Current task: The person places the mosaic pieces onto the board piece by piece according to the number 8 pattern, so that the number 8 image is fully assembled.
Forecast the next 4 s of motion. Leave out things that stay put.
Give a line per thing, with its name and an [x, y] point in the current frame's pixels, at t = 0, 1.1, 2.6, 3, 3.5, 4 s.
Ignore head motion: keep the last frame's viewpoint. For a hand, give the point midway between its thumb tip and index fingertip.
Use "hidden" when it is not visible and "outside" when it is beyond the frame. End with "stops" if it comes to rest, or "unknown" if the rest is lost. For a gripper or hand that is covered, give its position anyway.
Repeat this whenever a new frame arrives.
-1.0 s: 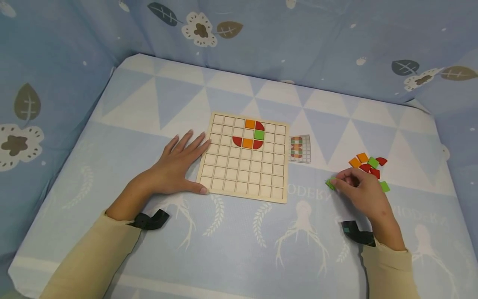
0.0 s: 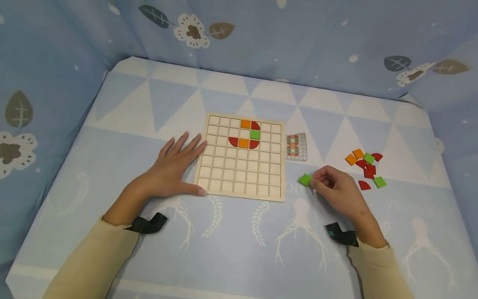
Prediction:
green square tile: [305, 179] [235, 131] stops
right hand: [310, 182] [239, 130] [288, 166] [365, 172] [361, 184] [359, 189]

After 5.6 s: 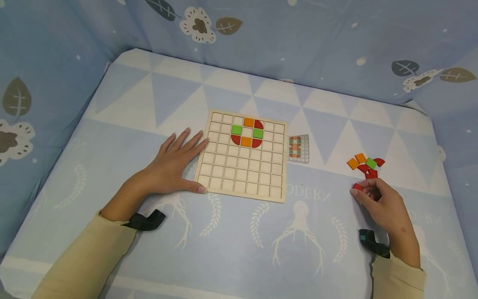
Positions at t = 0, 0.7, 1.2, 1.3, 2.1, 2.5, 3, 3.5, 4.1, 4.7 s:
red quarter-circle tile: [358, 187] [355, 186] [314, 156] [302, 151] [238, 120] stops
right hand: [356, 189] [358, 185] [315, 158] [300, 151] [235, 118] [233, 121] [254, 151] [322, 181] [346, 177] [386, 177]

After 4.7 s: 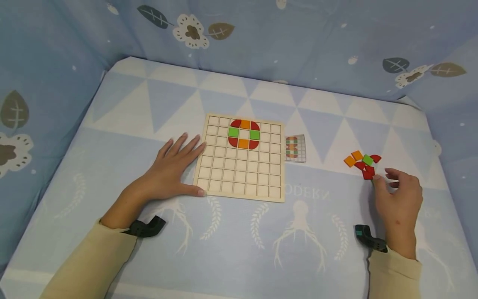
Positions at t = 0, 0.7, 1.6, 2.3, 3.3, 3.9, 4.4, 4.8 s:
orange square tile: [350, 161] [350, 161] [351, 166] [350, 168] [256, 150] [240, 155] stops
right hand: [383, 173] [352, 165] [350, 166] [350, 168] [255, 151] [237, 155] [232, 140] [226, 137]

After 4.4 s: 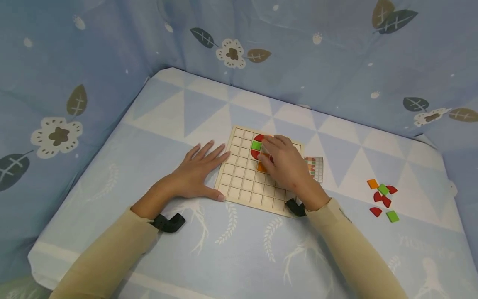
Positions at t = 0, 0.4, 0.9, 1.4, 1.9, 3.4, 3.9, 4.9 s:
red quarter-circle tile: [376, 212] [376, 212] [376, 212] [376, 212] [376, 212] [360, 198] [283, 167] [274, 168]
green square tile: [392, 216] [392, 216] [392, 216] [392, 216] [395, 212] hidden [381, 224] [381, 224]
right hand: [259, 151] [252, 147] [288, 169] [377, 201] [396, 213] [362, 201] [288, 169] [274, 168]

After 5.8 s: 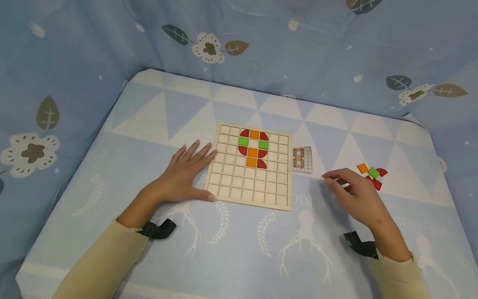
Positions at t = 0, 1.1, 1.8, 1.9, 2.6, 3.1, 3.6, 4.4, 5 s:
green square tile: hidden [368, 206] [310, 183] [296, 178] [260, 175] stops
right hand: [323, 180] [368, 210] [314, 184] [300, 179] [260, 172] [260, 170] [291, 172] [365, 172] [369, 170]

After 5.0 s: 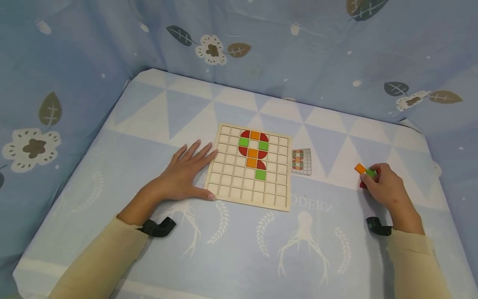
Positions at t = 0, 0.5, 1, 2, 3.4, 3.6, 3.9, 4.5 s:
red quarter-circle tile: [375, 187] [375, 187] [374, 188] [346, 181] [265, 187] stops
right hand: [367, 172] [376, 175] [375, 188] [340, 185] [263, 187] [267, 186] [263, 190] [258, 191]

